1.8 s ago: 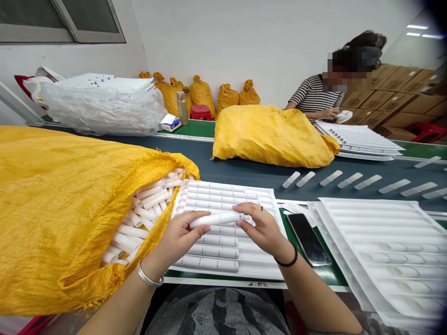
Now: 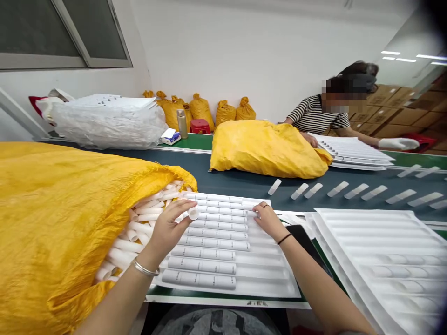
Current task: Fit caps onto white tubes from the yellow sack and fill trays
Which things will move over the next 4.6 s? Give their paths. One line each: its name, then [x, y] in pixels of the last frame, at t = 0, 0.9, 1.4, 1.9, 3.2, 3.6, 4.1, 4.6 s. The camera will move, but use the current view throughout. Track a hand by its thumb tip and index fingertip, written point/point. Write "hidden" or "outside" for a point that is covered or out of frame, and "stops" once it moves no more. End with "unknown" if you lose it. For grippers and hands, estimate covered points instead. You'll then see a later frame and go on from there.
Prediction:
white printed tube: [252, 214] [217, 235] [214, 241] [262, 186] [279, 192] stops
white printed tube: hidden hidden hidden hidden [222, 218] [217, 225] [211, 235] [267, 188]
plain white tube insert: [191, 214] [200, 236] [201, 248] hidden hidden hidden hidden hidden
plain white tube insert: hidden hidden hidden hidden [198, 224] [201, 230] [203, 241] hidden
left hand: [194, 217]/[195, 205] [206, 241]/[209, 227] [203, 251]/[203, 231] [151, 227]/[154, 220] [199, 225]/[194, 222] [203, 238]/[208, 225] [209, 248]/[216, 232] [154, 213]/[158, 207]
right hand: [256, 217]/[252, 211] [231, 236]/[224, 223] [225, 235]/[221, 229] [259, 191]/[265, 191] [233, 227]/[225, 216] [231, 228]/[226, 218] [224, 243]/[220, 233] [261, 190]/[264, 190]

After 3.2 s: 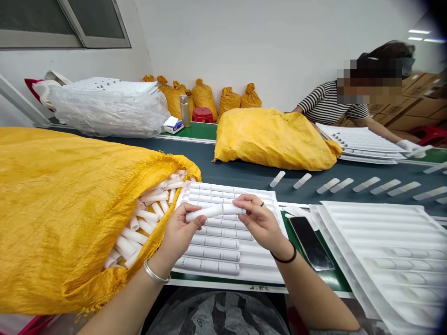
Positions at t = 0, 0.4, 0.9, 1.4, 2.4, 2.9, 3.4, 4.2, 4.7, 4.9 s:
white printed tube: [234, 208] [227, 215] [221, 225] [273, 179] [297, 186] stops
white printed tube: hidden hidden hidden hidden [239, 218] [220, 229] [219, 217] [281, 181] stops
plain white tube insert: [204, 213] [207, 220] [209, 230] hidden hidden hidden hidden hidden hidden hidden
plain white tube insert: hidden hidden hidden hidden hidden hidden hidden hidden [197, 222] [211, 229]
left hand: [205, 215]/[199, 211] [209, 227]/[214, 214] [215, 237]/[222, 222] [158, 202]/[162, 196] [215, 228]/[224, 213] [213, 235]/[218, 221] [191, 234]/[191, 210] [152, 219]/[158, 211] [198, 228]/[199, 217] [211, 239]/[219, 224]
right hand: [240, 217]/[233, 206] [238, 218]/[233, 208] [230, 233]/[225, 223] [266, 181]/[269, 181] [246, 226]/[240, 217] [237, 233]/[231, 220] [233, 217]/[234, 209] [249, 218]/[249, 215] [237, 226]/[233, 217] [234, 234]/[225, 224]

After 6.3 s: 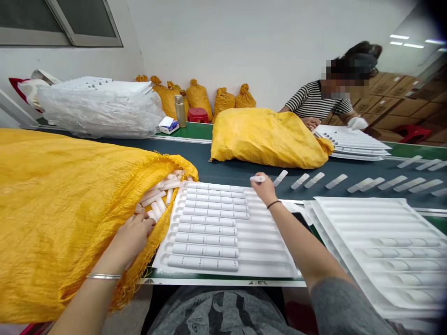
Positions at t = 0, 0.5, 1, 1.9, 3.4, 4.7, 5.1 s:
white printed tube: [258, 179] [278, 174] stops
white printed tube: hidden [241, 202] [235, 215] [222, 221] [269, 172] stops
white printed tube: hidden hidden hidden hidden [212, 187] [201, 201] [253, 169]
plain white tube insert: hidden [153, 212] [193, 211] [204, 229] hidden hidden hidden
plain white tube insert: hidden hidden hidden hidden [197, 213] [208, 229] hidden
left hand: [150, 225]/[158, 222] [155, 216]/[155, 206] [189, 209]/[186, 201] [211, 237]/[216, 223] [199, 216]/[192, 208] [202, 237]/[215, 221] [142, 221]/[147, 218]
right hand: [251, 184]/[252, 182] [250, 200]/[250, 200] [237, 219]/[234, 211] [229, 233]/[221, 221] [230, 219]/[222, 209] [219, 234]/[217, 233] [249, 178]/[251, 176]

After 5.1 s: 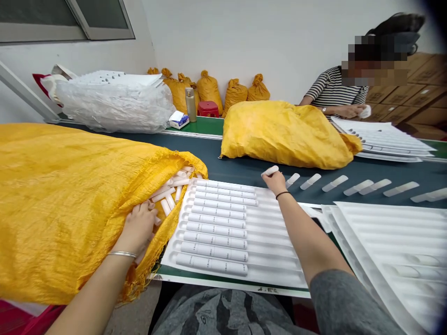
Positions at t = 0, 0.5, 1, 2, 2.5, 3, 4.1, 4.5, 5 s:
white printed tube: hidden [250, 202] [232, 211] [216, 225] [212, 227] [266, 175] [276, 177] stops
white printed tube: hidden hidden hidden hidden hidden hidden [228, 221] [224, 219] [212, 236]
plain white tube insert: hidden [177, 207] [203, 209] [203, 228] [204, 233] hidden hidden hidden hidden
left hand: [151, 217]/[156, 215] [181, 209]/[178, 200] [202, 214]/[197, 208] [205, 233]/[212, 222] [204, 238]/[208, 217] [161, 209]/[169, 205] [206, 230]/[208, 219] [205, 230]/[213, 214] [200, 245]/[208, 227]
right hand: [261, 177]/[263, 175] [257, 204]/[254, 201] [236, 216]/[232, 206] [219, 233]/[215, 223] [218, 233]/[218, 223] [263, 180]/[268, 182] [241, 224]/[228, 214] [230, 217]/[223, 216] [212, 246]/[210, 237]

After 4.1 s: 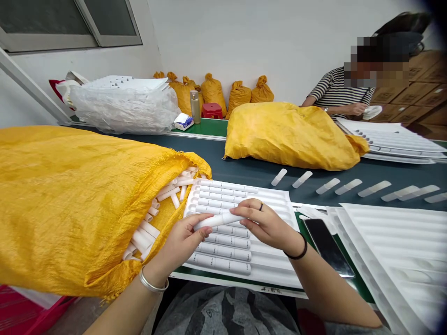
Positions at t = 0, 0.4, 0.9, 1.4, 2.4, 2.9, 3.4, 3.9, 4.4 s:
white printed tube: [232, 217] [229, 216] [218, 233] [272, 175] [298, 179] stops
white printed tube: hidden hidden hidden hidden [218, 215] [224, 213] [225, 215] [233, 194] [269, 174]
plain white tube insert: hidden hidden hidden hidden [199, 217] [199, 219] [208, 219] hidden hidden
left hand: [211, 227]/[212, 217] [209, 228]/[217, 212] [204, 243]/[212, 225] [122, 213]/[125, 206] [195, 226]/[203, 211] [195, 226]/[200, 213] [195, 225]/[206, 213] [170, 229]/[175, 220] [160, 217]/[162, 208]
right hand: [244, 222]/[232, 212] [234, 215]/[227, 214] [216, 244]/[214, 235] [266, 180]/[270, 179] [226, 220]/[219, 209] [231, 219]/[224, 208] [231, 216]/[225, 211] [237, 200]/[237, 195] [256, 181]/[259, 183]

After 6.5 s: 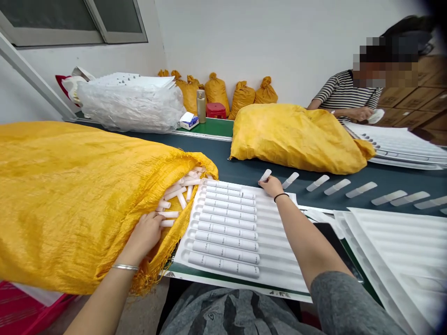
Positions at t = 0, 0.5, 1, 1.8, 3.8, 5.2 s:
white printed tube: hidden [249, 194] [226, 212] [229, 214] [272, 178] [272, 178]
white printed tube: hidden hidden hidden hidden [251, 198] [232, 220]
plain white tube insert: hidden [185, 211] [210, 217] [206, 223] hidden hidden
plain white tube insert: hidden hidden hidden hidden [190, 205] [217, 222]
left hand: [163, 223]/[166, 220] [188, 215]/[187, 206] [208, 225]/[213, 209] [208, 225]/[212, 221] [197, 211]/[190, 196] [211, 229]/[220, 215]
right hand: [260, 182]/[264, 181] [253, 197]/[252, 193] [237, 218]/[228, 209] [241, 218]/[232, 208] [251, 205]/[249, 199] [236, 220]/[230, 217]

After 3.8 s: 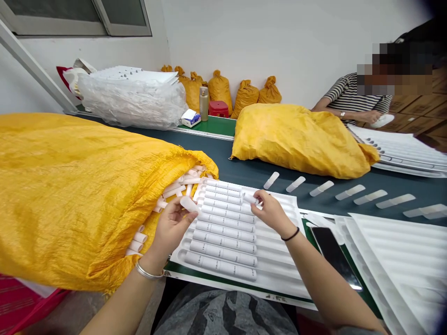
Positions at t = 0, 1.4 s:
white printed tube: [251, 199] [232, 222]
plain white tube insert: [189, 205] [216, 223]
left hand: [196, 211]/[189, 195] [210, 231]/[219, 217]
right hand: [251, 207]/[250, 201] [236, 222]/[229, 219]

